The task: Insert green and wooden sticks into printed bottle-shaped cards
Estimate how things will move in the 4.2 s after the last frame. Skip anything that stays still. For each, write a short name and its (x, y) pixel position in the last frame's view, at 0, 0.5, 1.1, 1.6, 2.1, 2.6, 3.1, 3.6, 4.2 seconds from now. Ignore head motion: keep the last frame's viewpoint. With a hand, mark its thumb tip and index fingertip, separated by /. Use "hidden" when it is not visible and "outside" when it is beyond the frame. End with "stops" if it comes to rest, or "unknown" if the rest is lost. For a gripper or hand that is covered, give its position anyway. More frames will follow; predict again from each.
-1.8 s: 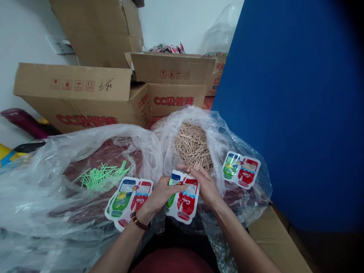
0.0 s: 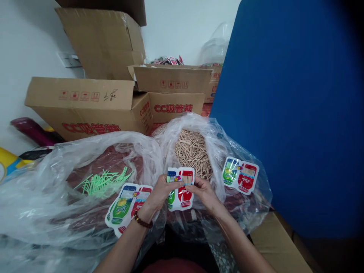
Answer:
printed bottle-shaped card pouch: (181, 188) (180, 189) (171, 188) (177, 194) (181, 199) stops
single wooden stick: hidden hidden hidden (205, 171) (193, 170) (193, 170) (194, 171) hidden hidden
left hand: (185, 184)/(184, 181) (185, 184)/(183, 182) (176, 184)/(175, 180) (181, 190)/(180, 187) (185, 195)/(185, 193) (185, 194)/(184, 194) (186, 194)/(184, 191) (186, 194)/(185, 192) (188, 192)/(189, 191)
right hand: (188, 187)/(185, 181) (188, 187)/(187, 185) (203, 182)/(204, 185) (207, 167)/(207, 163) (200, 161)/(202, 157) (198, 163)/(199, 159) (194, 169)/(196, 166) (195, 177)/(191, 183) (194, 178)/(189, 185)

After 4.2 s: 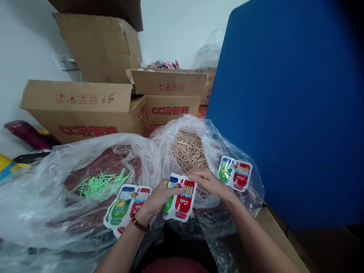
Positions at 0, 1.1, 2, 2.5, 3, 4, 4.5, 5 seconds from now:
printed bottle-shaped card pouch: (180, 197) (235, 175) stops
bundle of wooden sticks: hidden hidden hidden hidden (198, 168) (193, 176) (191, 176) (197, 169)
left hand: (186, 190)/(187, 189) (182, 196)/(183, 194) (124, 205)/(122, 197) (124, 200)/(122, 193) (126, 196)/(120, 190) (126, 195)/(121, 190) unknown
right hand: (191, 176)/(186, 183) (239, 172)/(239, 173) (192, 185)/(192, 174) (191, 176)/(189, 176) (197, 167)/(195, 169) (190, 173)/(189, 170) (188, 175)/(187, 178) (196, 166)/(194, 165)

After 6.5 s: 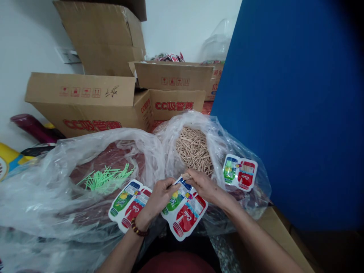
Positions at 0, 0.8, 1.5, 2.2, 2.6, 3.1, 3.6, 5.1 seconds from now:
printed bottle-shaped card pouch: (184, 207) (190, 216) (191, 201) (186, 191) (185, 189) (187, 190) (185, 187) (178, 197)
bundle of wooden sticks: (187, 176) (204, 173) (186, 183) (179, 180) (178, 181) (177, 182) (177, 176) hidden
left hand: (180, 185)/(176, 193) (183, 190)/(179, 200) (183, 179)/(183, 184) (185, 186)/(187, 181) (183, 184)/(184, 184) (182, 185)/(184, 185) (182, 183)/(184, 180) (184, 188)/(181, 184)
right hand: (187, 180)/(189, 184) (205, 168)/(203, 165) (192, 180)/(185, 167) (192, 177)/(192, 180) (189, 179)/(190, 181) (190, 178)/(193, 183) (191, 174)/(194, 179) (184, 182)/(187, 184)

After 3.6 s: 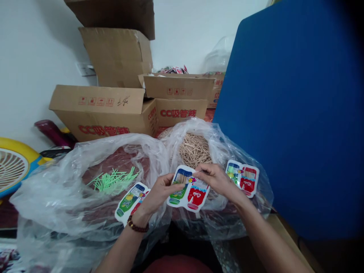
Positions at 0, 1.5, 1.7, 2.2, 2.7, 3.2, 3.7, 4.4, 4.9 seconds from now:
printed bottle-shaped card pouch: (188, 189) (182, 199) (179, 204) (179, 228) (173, 230) (145, 228) (111, 235) (103, 229) (124, 208)
bundle of wooden sticks: (181, 178) hidden hidden hidden hidden hidden hidden hidden (116, 199)
left hand: (185, 185)/(188, 182) (188, 190)/(184, 187) (184, 196)/(182, 197) (182, 217)/(182, 220) (175, 222)/(176, 223) (147, 217)/(150, 214) (110, 222)/(116, 221) (100, 218)/(108, 217) (119, 209)/(123, 204)
right hand: (194, 176)/(197, 181) (187, 184)/(190, 187) (184, 190)/(188, 194) (183, 209)/(192, 217) (174, 212)/(187, 217) (147, 189)/(150, 195) (107, 178)/(107, 181) (102, 183)/(96, 186) (128, 193)/(130, 194)

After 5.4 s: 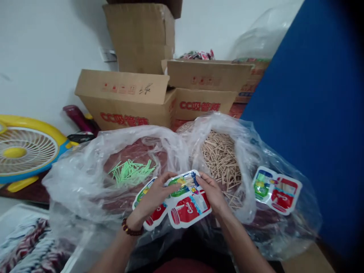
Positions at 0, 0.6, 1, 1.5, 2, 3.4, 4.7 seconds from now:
printed bottle-shaped card pouch: (188, 199) (213, 178) (226, 168) (216, 159) (210, 168) (216, 173) (215, 192)
bundle of wooden sticks: (190, 182) (222, 173) (224, 179) (224, 178) (220, 185) hidden hidden
left hand: (182, 184)/(181, 181) (229, 159)/(224, 166) (242, 153)/(235, 159) (232, 143)/(227, 148) (220, 148)/(216, 153) (227, 159)/(225, 159) (217, 181)/(213, 183)
right hand: (196, 178)/(192, 175) (227, 172)/(220, 170) (232, 174)/(227, 170) (229, 180)/(225, 177) (224, 185)/(220, 185) (231, 180)/(230, 180) (232, 185)/(230, 179)

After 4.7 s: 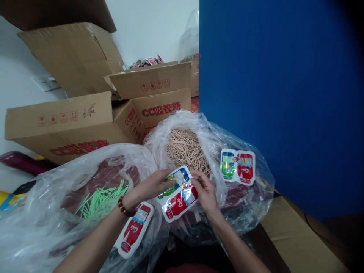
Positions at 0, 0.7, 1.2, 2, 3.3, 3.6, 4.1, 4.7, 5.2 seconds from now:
printed bottle-shaped card pouch: (178, 193) (177, 194) (176, 197) (176, 202) (142, 237) (136, 243) (110, 260) (105, 264) (100, 271)
left hand: (176, 182)/(176, 185) (175, 186)/(175, 185) (173, 186)/(173, 190) (172, 190)/(169, 196) (133, 222)/(138, 219) (128, 225)/(134, 223) (100, 242)/(100, 258) (95, 256)/outside (90, 260)/outside
right hand: (193, 180)/(191, 174) (191, 179)/(191, 177) (189, 179)/(186, 176) (183, 178)/(180, 180) (193, 176)/(195, 180) (134, 214)/(136, 214) (95, 226)/(107, 226) (88, 213)/(99, 205) (92, 213)/(94, 213)

